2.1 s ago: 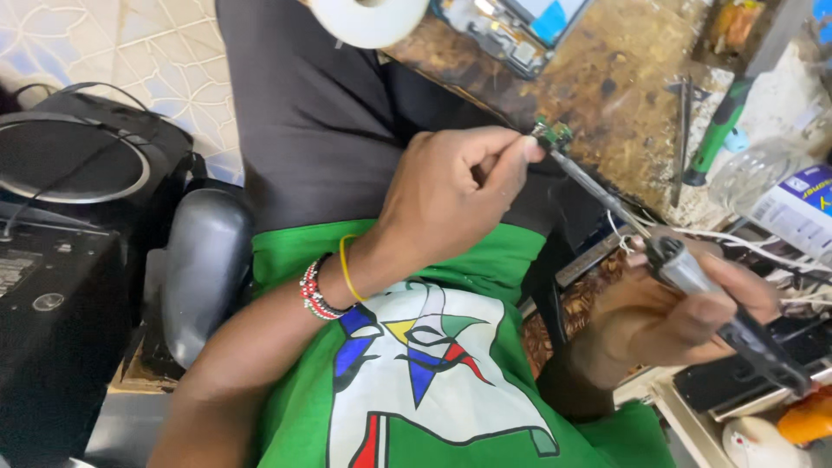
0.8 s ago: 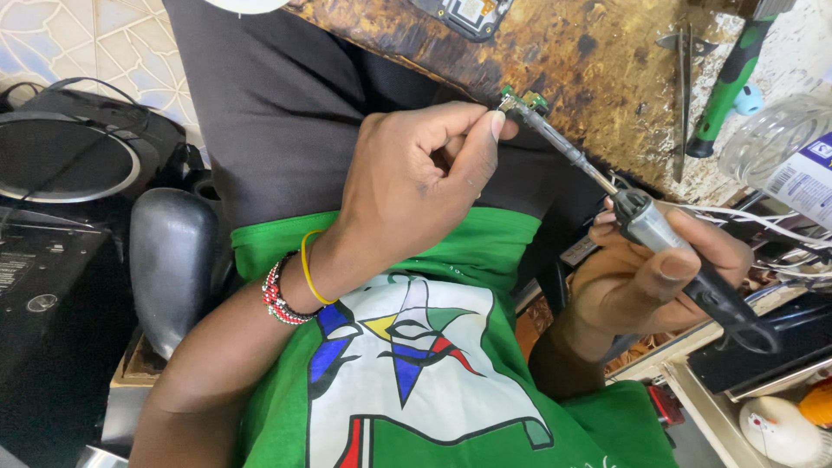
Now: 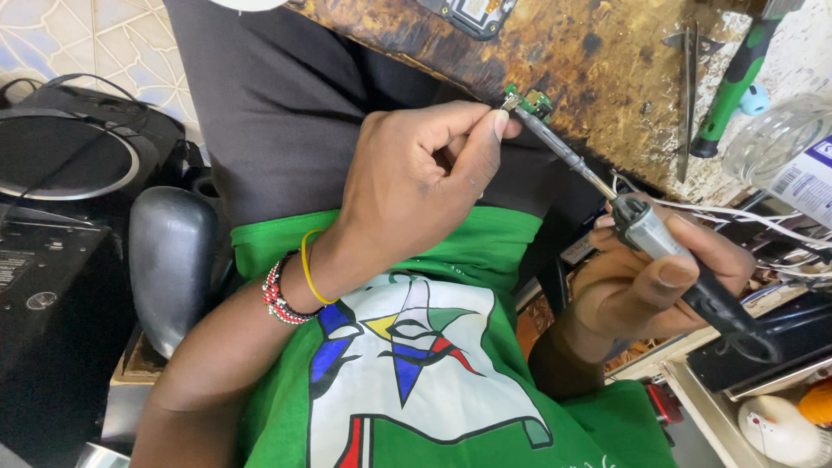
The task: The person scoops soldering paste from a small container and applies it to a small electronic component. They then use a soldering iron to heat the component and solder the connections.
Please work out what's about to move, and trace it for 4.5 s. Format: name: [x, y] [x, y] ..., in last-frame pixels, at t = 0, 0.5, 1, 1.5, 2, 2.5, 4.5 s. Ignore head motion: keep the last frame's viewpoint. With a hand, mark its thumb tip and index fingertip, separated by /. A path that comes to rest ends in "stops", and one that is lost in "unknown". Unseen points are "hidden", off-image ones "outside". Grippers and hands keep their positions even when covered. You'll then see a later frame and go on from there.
small green circuit board with black plug: [528, 101] [527, 101] [526, 101] [525, 102] [524, 102] [525, 101] [531, 119]
left hand: [496, 119]/[515, 143] [495, 121]/[517, 145] [495, 119]/[516, 145] [494, 119]/[515, 145] [493, 121]/[514, 143] [494, 120]/[516, 141] [500, 119]/[507, 162]
right hand: [684, 264]/[683, 228] [684, 264]/[681, 229] [681, 266]/[677, 228] [673, 266]/[662, 226] [675, 270]/[680, 237] [675, 273]/[682, 238] unknown

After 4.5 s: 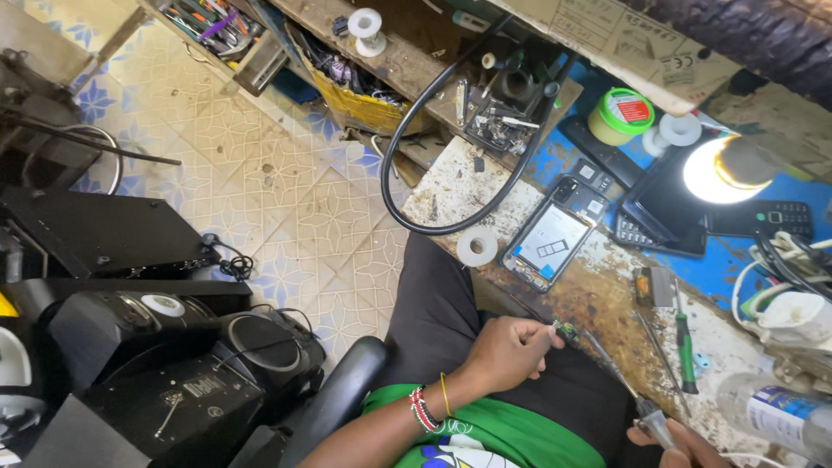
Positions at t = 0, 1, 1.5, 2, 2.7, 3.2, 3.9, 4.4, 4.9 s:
soldering iron with grey and black handle: hidden [626, 415] [611, 405] [617, 402] [619, 401] [618, 401] [637, 410] [585, 396] [492, 340]
left hand: [551, 325]/[557, 353] [543, 332]/[552, 345] [545, 328]/[556, 345] [545, 327]/[555, 344] [544, 327]/[554, 344] [544, 327]/[554, 344] [544, 327]/[556, 344] [543, 330]/[551, 345] [539, 335]/[512, 340]

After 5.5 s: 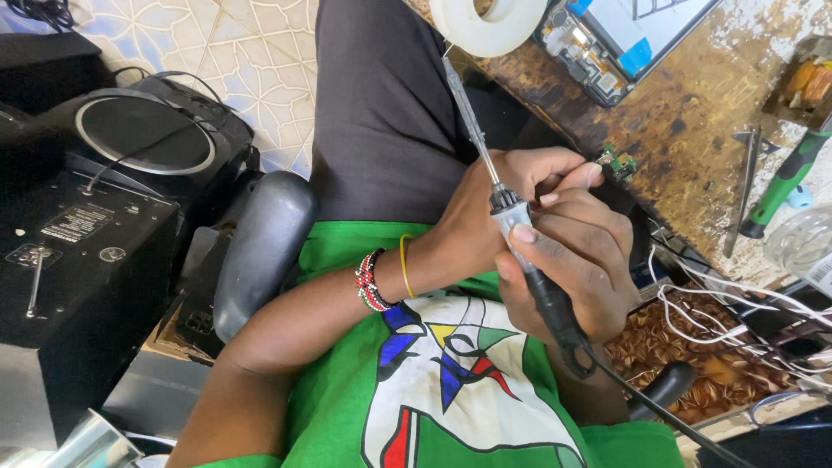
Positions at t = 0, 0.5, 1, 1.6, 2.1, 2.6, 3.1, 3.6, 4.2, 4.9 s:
soldering iron with grey and black handle: [511, 214] [534, 242] [742, 296] [720, 278] [726, 275] [694, 287] [703, 293] [813, 293] [770, 274] [766, 401]
small green circuit board with black plug: [618, 161] [617, 163] [621, 158] [620, 158] [620, 157] [618, 159] [618, 159] [621, 173] [596, 165] [557, 206]
left hand: [598, 174]/[535, 199] [595, 180]/[538, 206] [595, 172]/[561, 212] [592, 174]/[568, 214] [595, 173]/[557, 215] [594, 173]/[556, 216] [592, 174]/[576, 211] [597, 179]/[584, 188] [576, 156]/[563, 161] [556, 190]/[535, 197]
right hand: [507, 254]/[521, 232] [539, 294]/[564, 265] [825, 349]/[800, 335] [790, 326]/[775, 309] [802, 314]/[775, 292] [745, 340]/[743, 325] [761, 351]/[746, 325] [821, 356]/outside [824, 335]/[813, 287] outside/[754, 399]

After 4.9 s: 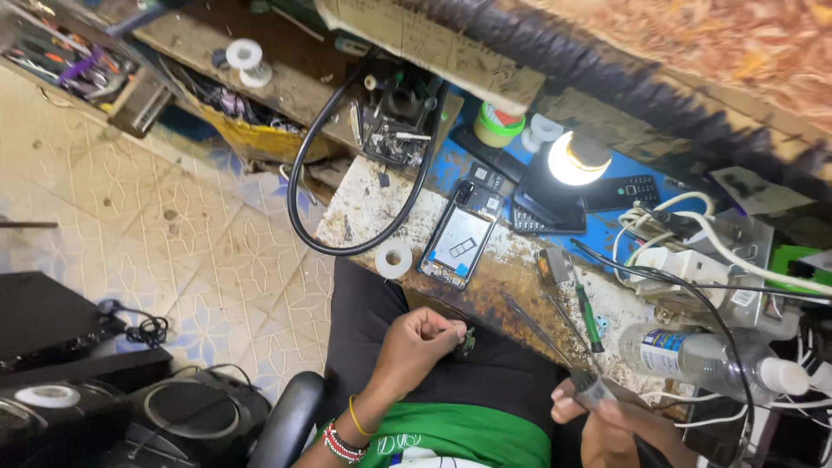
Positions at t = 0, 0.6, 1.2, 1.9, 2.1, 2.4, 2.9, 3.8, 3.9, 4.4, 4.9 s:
soldering iron with grey and black handle: [591, 393] outside [642, 437] [462, 357] [430, 340] [415, 337] [414, 337] [588, 330] [580, 326] [551, 308] [547, 306]
small green circuit board with black plug: [467, 341] [453, 343] [447, 332] [452, 357] hidden hidden hidden [447, 313] [449, 308] stops
left hand: [462, 331]/[452, 338] [451, 331]/[437, 333] [448, 317]/[447, 311] [454, 337]/[457, 334] [461, 338]/[456, 330] [454, 338]/[453, 323] [452, 338]/[453, 323] [446, 300]/[442, 297] [447, 295]/[441, 291] stops
right hand: [634, 433]/[588, 396] outside outside/[620, 444] [467, 378]/[459, 359] [430, 359]/[424, 349] [414, 345]/[406, 342] [414, 341]/[404, 341] [612, 340]/[611, 333] [602, 328]/[601, 324] [570, 303]/[564, 306] [564, 301]/[561, 305]

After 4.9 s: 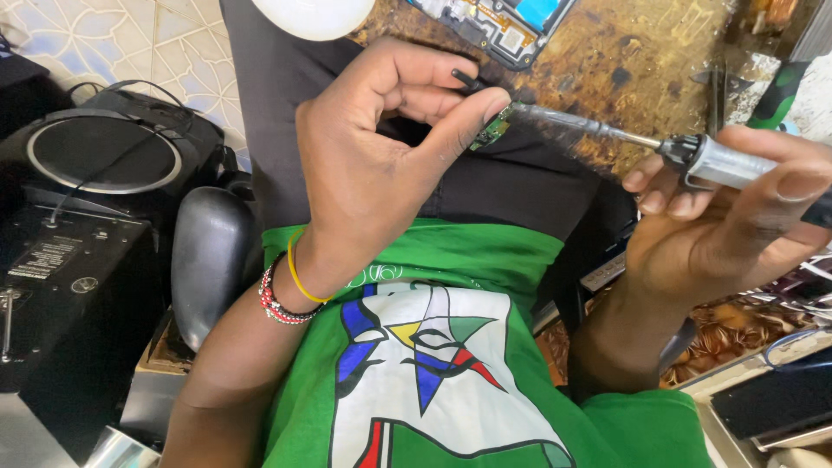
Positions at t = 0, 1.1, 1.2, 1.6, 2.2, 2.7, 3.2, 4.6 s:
soldering iron with grey and black handle: [709, 159] [705, 161] [711, 166] [706, 166] [702, 165] [713, 183] [687, 194] [669, 170]
small green circuit board with black plug: [491, 127] [494, 127] [493, 127] [494, 127] [497, 125] [500, 123] [501, 120] [562, 150]
left hand: [495, 97]/[464, 80] [495, 99]/[463, 82] [496, 99]/[462, 82] [495, 98]/[461, 81] [494, 97]/[461, 82] [495, 97]/[462, 83] [496, 98]/[457, 84] [507, 161]/[492, 157]
right hand: [793, 188]/[733, 149] [786, 194]/[734, 147] [800, 200]/[738, 148] [785, 195]/[733, 152] [778, 197]/[728, 151] [793, 225]/[747, 172] [768, 231]/[726, 183] [628, 218]/[638, 177]

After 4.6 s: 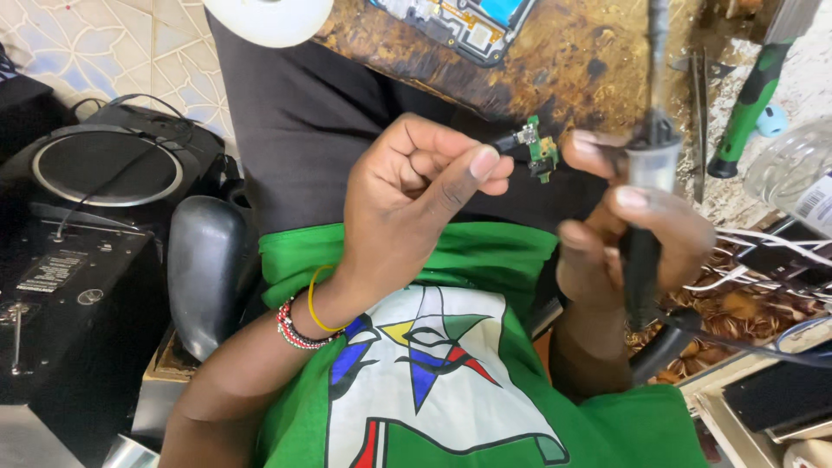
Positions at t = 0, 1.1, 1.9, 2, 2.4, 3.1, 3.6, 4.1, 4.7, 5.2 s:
soldering iron with grey and black handle: [651, 162] [767, 266] [658, 237] [658, 236] [652, 240] [643, 243] [643, 243] [650, 253] [671, 265] [701, 285]
small green circuit board with black plug: [539, 147] [545, 133] [549, 125] [549, 124] [549, 123] [549, 124] [549, 125] [549, 126] stops
left hand: [486, 160]/[472, 157] [506, 166]/[501, 159] [520, 154]/[516, 174] [522, 154]/[517, 173] [521, 153]/[516, 174] [522, 154]/[516, 177] [522, 155]/[517, 175] [521, 154]/[519, 169] [517, 156]/[513, 160] [514, 158]/[515, 158]
right hand: [614, 212]/[621, 170] [775, 280]/[753, 233] [709, 266]/[689, 231] [706, 264]/[687, 229] [693, 271]/[682, 237] [685, 274]/[671, 243] [686, 278]/[670, 245] [696, 290]/[680, 254] [720, 310]/[703, 273] [743, 341]/[739, 288]

